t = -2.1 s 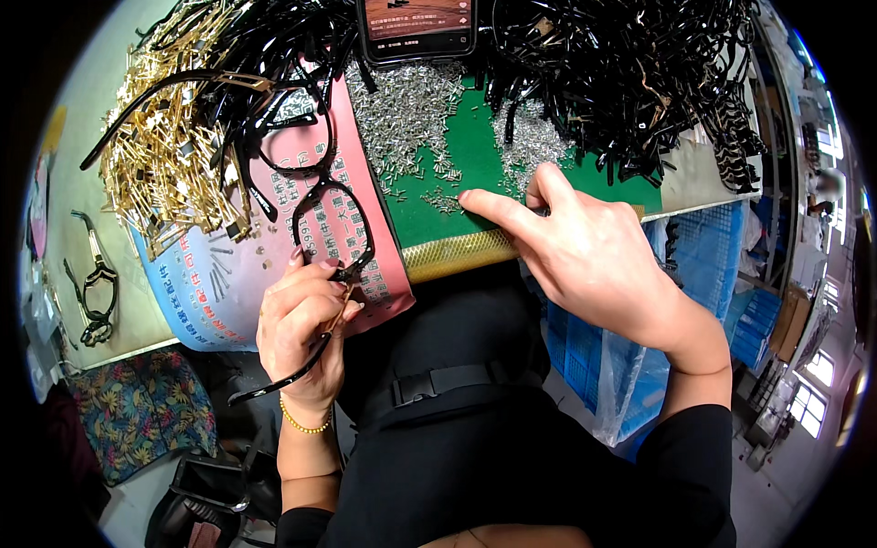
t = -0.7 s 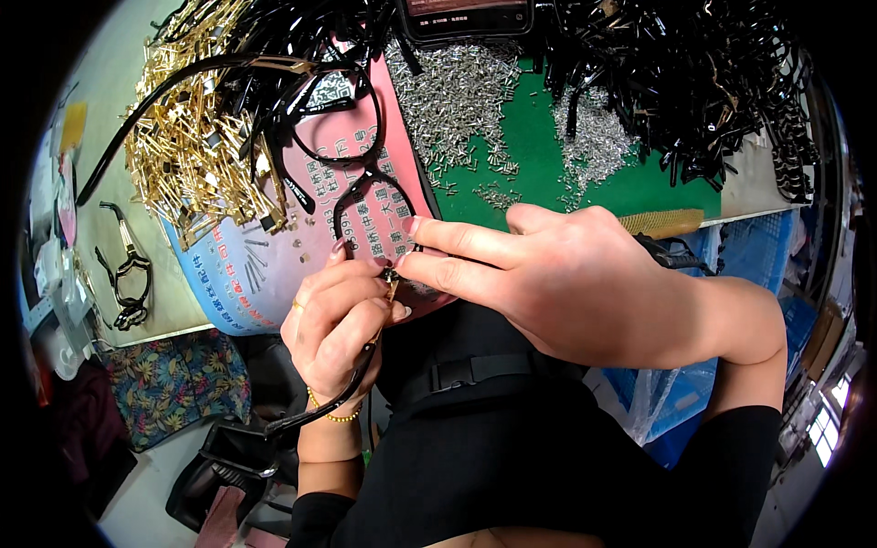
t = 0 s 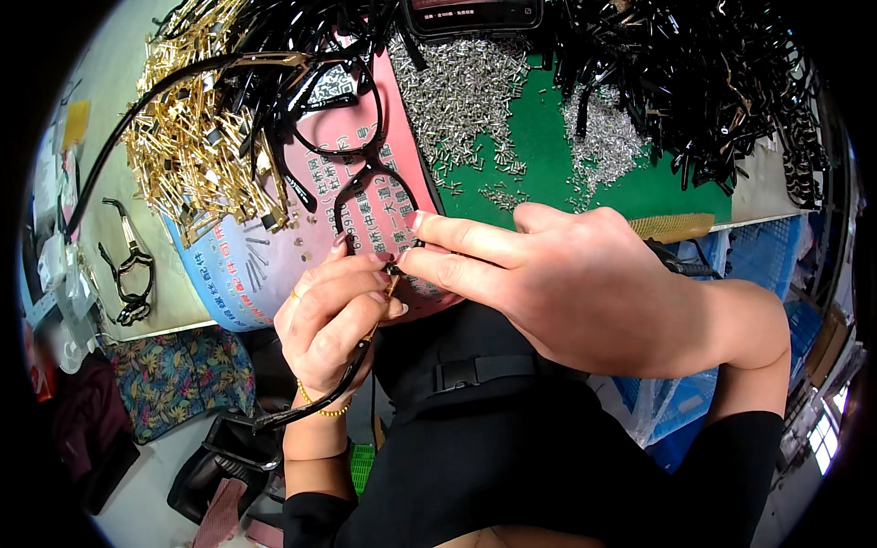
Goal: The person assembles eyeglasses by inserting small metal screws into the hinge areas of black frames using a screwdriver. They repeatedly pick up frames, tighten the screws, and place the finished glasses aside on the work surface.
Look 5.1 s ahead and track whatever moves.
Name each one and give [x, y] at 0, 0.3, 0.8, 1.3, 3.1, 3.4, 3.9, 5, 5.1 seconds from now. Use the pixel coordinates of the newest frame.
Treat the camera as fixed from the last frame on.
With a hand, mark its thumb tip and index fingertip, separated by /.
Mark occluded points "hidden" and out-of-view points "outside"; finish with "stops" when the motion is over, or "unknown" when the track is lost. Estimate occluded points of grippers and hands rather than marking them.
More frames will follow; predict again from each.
black eyeglasses with gold-trimmed temples: [367, 160] [368, 159] [368, 158] [372, 154] [148, 283] [145, 276] [134, 276] stops
electric screwdriver: [671, 260] [670, 259] [667, 251] [643, 231] [562, 252] [555, 259] [660, 277] [681, 104] [682, 104]
left hand: [402, 298]/[382, 296] [391, 285]/[379, 281] [392, 279]/[375, 284] [398, 273]/[383, 275] [165, 291]/[129, 279] [148, 273]/[124, 267] [258, 199]/[244, 221] [295, 253]/[273, 197] [302, 256]/[283, 199]
right hand: [520, 283]/[428, 252] [521, 281]/[429, 252] [509, 276]/[432, 251] [473, 263]/[425, 221] [519, 265]/[504, 259] [516, 276]/[500, 268] [624, 271]/[623, 253] [687, 123]/[702, 111] [688, 123]/[704, 112]

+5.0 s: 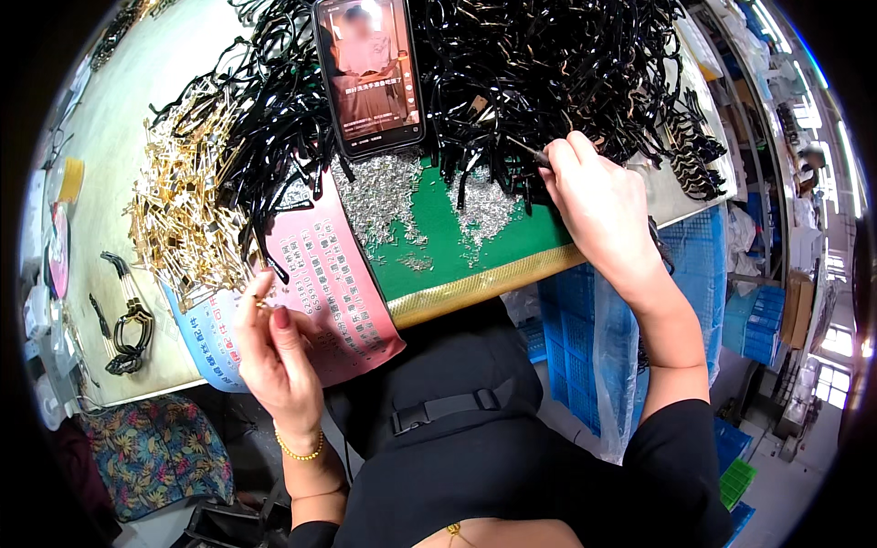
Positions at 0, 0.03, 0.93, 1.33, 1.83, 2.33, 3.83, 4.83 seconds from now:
electric screwdriver: [544, 160] [544, 160] [540, 278] [528, 274] [518, 282] [507, 290] hidden [563, 250]
black temple arm: hidden hidden [475, 306] [402, 248] [435, 234] [428, 222] [187, 292] [166, 327]
gold metal hinge piece: [266, 304] [272, 306] [453, 324] [392, 308] [427, 295] [416, 280] hidden hidden
left hand: [276, 311]/[259, 271] [281, 313]/[266, 274] [460, 336]/[473, 311] [402, 315]/[411, 298] [432, 301]/[440, 284] [419, 293]/[427, 278] [197, 296]/[198, 286] [169, 291]/[165, 281]
right hand: [552, 173]/[561, 160] [552, 173]/[561, 161] [490, 308]/[487, 297] [518, 283]/[502, 248] [521, 281]/[483, 253] [497, 299]/[456, 263] [292, 201]/[277, 192] [537, 251]/[543, 244]

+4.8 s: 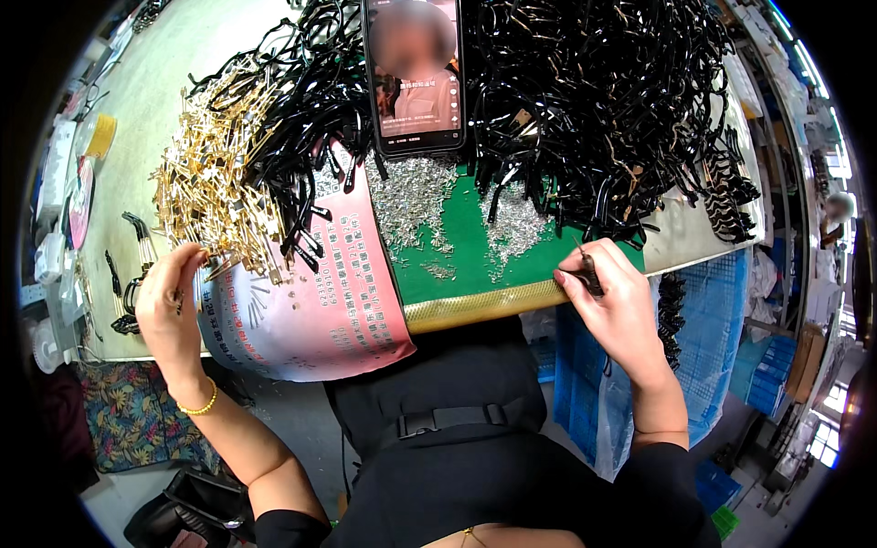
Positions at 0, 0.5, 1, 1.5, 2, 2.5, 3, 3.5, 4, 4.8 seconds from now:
electric screwdriver: [591, 277] [556, 304] [528, 322] [532, 336] [536, 350] [541, 365] [489, 315] [701, 64] [664, 278] hidden
black eyeglass frame front: hidden hidden hidden hidden hidden hidden hidden hidden [632, 188] [375, 277]
black temple arm: [180, 295] [396, 390] [443, 400] [360, 326] [360, 336] [381, 329] [289, 311] [213, 291] [209, 344] [410, 321]
black temple arm: hidden [556, 280] [484, 249] [416, 222] [424, 235] [445, 230] [308, 219] [195, 217] [163, 278] [457, 256]
gold metal hinge piece: [206, 258] [468, 319] [443, 302] [419, 286] [421, 294] [429, 286] hidden hidden hidden hidden
left hand: [188, 259]/[184, 249] [452, 335]/[457, 318] [450, 341]/[456, 323] [419, 296]/[429, 290] [422, 304]/[427, 295] [432, 301]/[438, 277] [399, 289]/[404, 266] [247, 245]/[255, 221] [222, 280]/[222, 244] [409, 284]/[422, 277]
right hand: [565, 274]/[572, 268] [499, 301]/[507, 297] [500, 333]/[505, 299] [550, 307]/[514, 274] [544, 303]/[508, 267] [487, 322]/[457, 278] [489, 341]/[483, 271] [686, 51]/[695, 69] [668, 158]/[641, 165] [520, 298]/[476, 257]

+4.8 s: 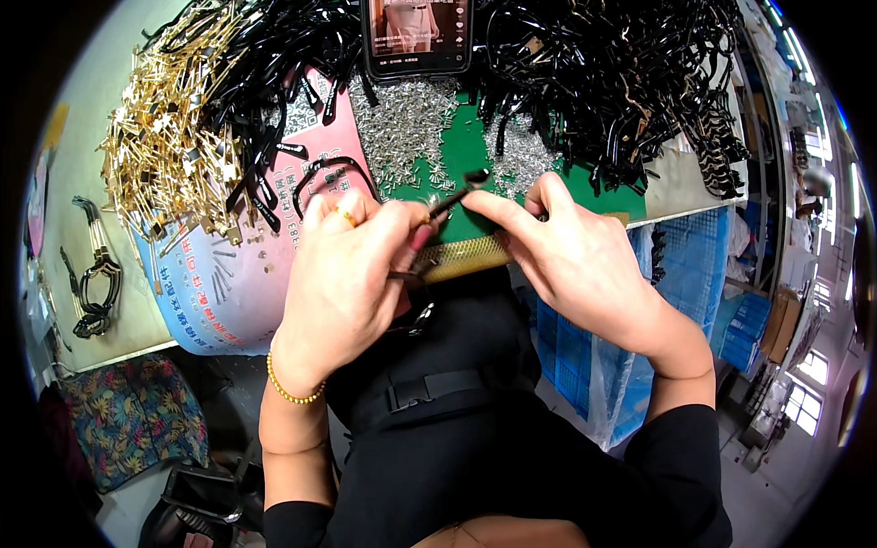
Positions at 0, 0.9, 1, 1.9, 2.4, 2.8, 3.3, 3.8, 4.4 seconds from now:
electric screwdriver: hidden hidden hidden [601, 243] [595, 242] [553, 245] [548, 220] [483, 201] hidden
black eyeglass frame front: [359, 226] [364, 252] [382, 299] [393, 315] [381, 317] [383, 320] [386, 323] [348, 229] [330, 213]
black temple arm: [404, 275] [217, 164] [259, 198] [252, 230] [268, 222] [267, 217] [298, 203] [215, 138] [173, 313]
black temple arm: [456, 196] [192, 117] [239, 150] [240, 205] [261, 176] [262, 173] [292, 151] [220, 95] [172, 97]
gold metal hinge piece: hidden [263, 147] [270, 155] [321, 211] [326, 205] [332, 203] [343, 198] [279, 116] [260, 113]
left hand: [401, 232]/[415, 223] [281, 161]/[287, 146] [321, 203]/[327, 183] [328, 230]/[336, 216] [330, 219]/[333, 214] [335, 221]/[339, 204] [343, 218]/[343, 197] [279, 143]/[283, 111] [223, 295]/[217, 270]
right hand: [524, 244]/[476, 197] [519, 231]/[459, 177] [508, 253]/[445, 207] [476, 264]/[402, 236] [473, 261]/[396, 234] [451, 255]/[383, 228] [436, 236]/[387, 211] [490, 217]/[458, 178] [525, 229]/[475, 179]

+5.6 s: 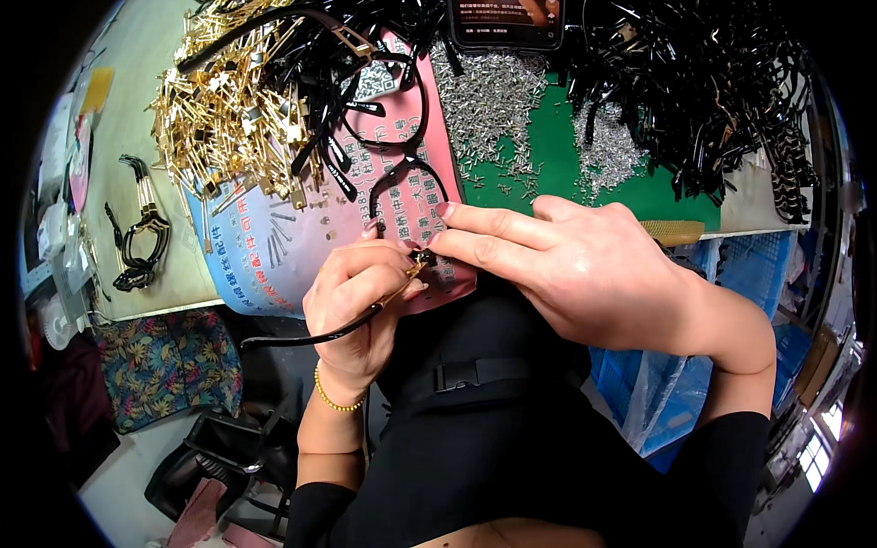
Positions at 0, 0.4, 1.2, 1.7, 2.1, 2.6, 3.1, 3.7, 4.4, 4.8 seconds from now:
electric screwdriver: hidden [666, 246] [674, 249] [660, 246] [654, 243] [645, 238] [648, 240] [538, 236] [583, 237] [619, 274]
black eyeglass frame front: [406, 155] [402, 156] [397, 155] [400, 155] [399, 150] [398, 150] [402, 149] [395, 156] [131, 246] [139, 247]
black temple arm: [312, 338] [324, 374] [332, 369] [337, 366] [333, 366] [327, 366] [342, 391] [349, 366] [146, 255] [108, 223]
black temple arm: [254, 22] [227, 31] [238, 114] [216, 75] [201, 79] [188, 77] [202, 70] hidden hidden [130, 166]
gold metal hinge piece: [403, 281] [412, 283] [411, 259] [409, 282] [415, 263] [406, 279] [411, 277] hidden hidden hidden
gold metal hinge piece: [354, 41] [347, 43] [335, 68] [335, 52] [332, 52] [327, 49] [335, 45] [336, 42] hidden hidden
left hand: [413, 278]/[397, 280] [425, 291]/[412, 283] [387, 268]/[399, 269] [417, 273]/[413, 268] [406, 274]/[400, 271] [427, 280]/[407, 268] [428, 285]/[411, 272] [420, 279]/[413, 285] [159, 212]/[132, 207] [207, 207]/[204, 218]
right hand: [531, 270]/[453, 235] [535, 271]/[455, 238] [520, 282]/[458, 237] [533, 278]/[466, 237] [534, 272]/[456, 240] [530, 269]/[458, 242] [516, 262]/[453, 238] [510, 255]/[490, 205] [567, 231]/[548, 232] [582, 284]/[572, 270]

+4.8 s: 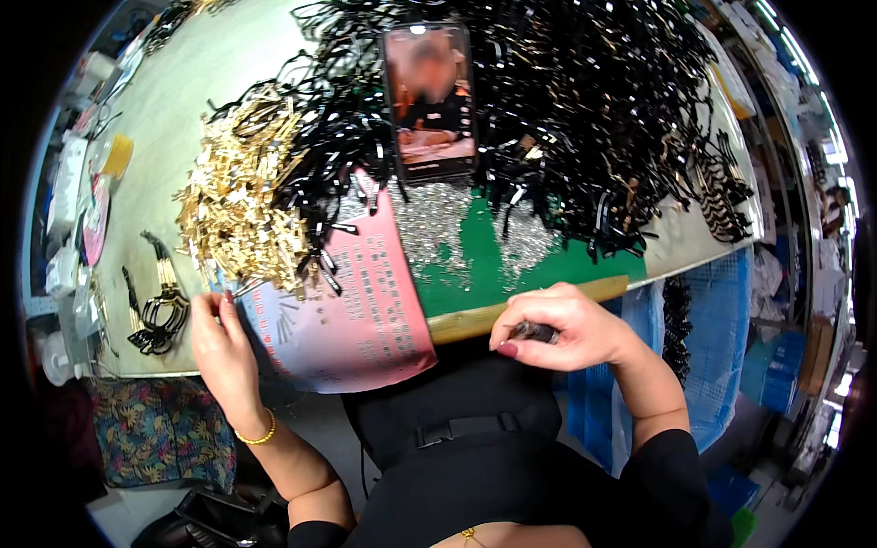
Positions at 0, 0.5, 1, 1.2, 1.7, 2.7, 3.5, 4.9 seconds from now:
electric screwdriver: [537, 332] [628, 249] [596, 199] [631, 186] [559, 339] [564, 324] hidden [335, 241]
black temple arm: hidden hidden hidden hidden [520, 341] [512, 360] [471, 257] [215, 287]
gold metal hinge piece: hidden hidden [377, 304] [375, 304] [492, 347] [470, 364] [454, 313] [261, 299]
left hand: [223, 295]/[219, 304] [182, 268]/[180, 232] [369, 320]/[375, 308] [377, 316]/[383, 292] [483, 360]/[490, 341] [462, 372]/[465, 363] [462, 322]/[462, 304] [271, 304]/[264, 279]
right hand: [508, 344]/[499, 335] [618, 247]/[620, 234] [601, 208]/[609, 203] [600, 186]/[618, 182] [517, 357]/[507, 334] [539, 355]/[534, 303] [556, 313]/[523, 285] [377, 259]/[370, 238]

